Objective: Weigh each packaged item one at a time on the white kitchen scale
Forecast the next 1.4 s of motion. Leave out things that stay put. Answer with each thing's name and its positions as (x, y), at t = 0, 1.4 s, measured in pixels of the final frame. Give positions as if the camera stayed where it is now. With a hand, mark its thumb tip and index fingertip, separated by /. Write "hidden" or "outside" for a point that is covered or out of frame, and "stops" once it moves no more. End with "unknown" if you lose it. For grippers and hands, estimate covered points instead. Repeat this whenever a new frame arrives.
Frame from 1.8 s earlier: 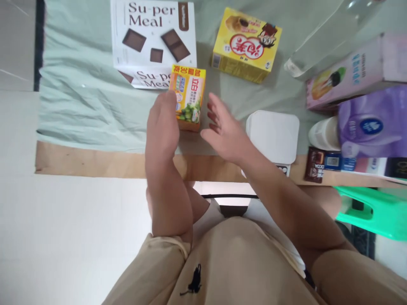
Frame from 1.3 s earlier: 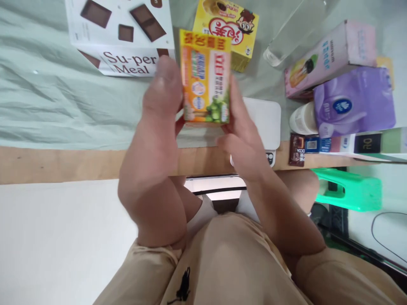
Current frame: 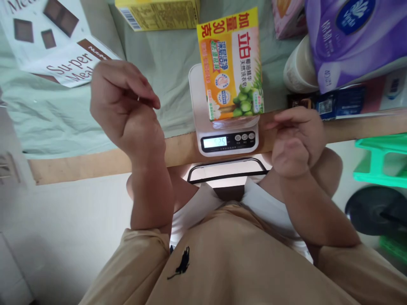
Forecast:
left hand: (149, 111)/(141, 96) (161, 79)/(171, 92)
right hand: (281, 141)/(272, 119) (268, 131)/(259, 122)

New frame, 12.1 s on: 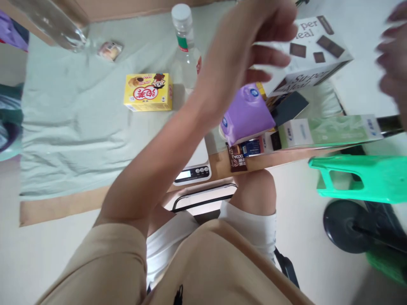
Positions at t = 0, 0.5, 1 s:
yellow cream puff box: (148, 91) (148, 91) (136, 96)

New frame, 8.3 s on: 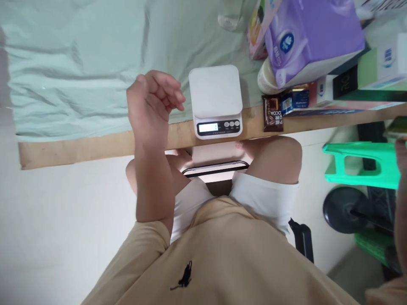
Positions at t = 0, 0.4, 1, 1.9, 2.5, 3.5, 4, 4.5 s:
dark green glass bottle: hidden hidden (237, 7) (225, 25) (225, 25) (223, 40) (221, 44) (4, 70)
left hand: (128, 56)/(176, 91) (207, 93)/(222, 99) (187, 69)/(214, 33) (160, 74)/(173, 61) (166, 96)/(169, 106) (223, 105)/(203, 49) (229, 105)/(206, 58) (60, 88)/(33, 92)

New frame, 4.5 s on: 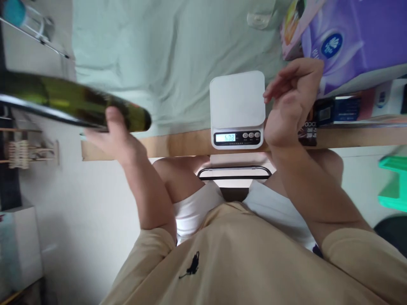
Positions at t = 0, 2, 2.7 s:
purple tissue pack: (357, 44) (357, 44) (375, 20)

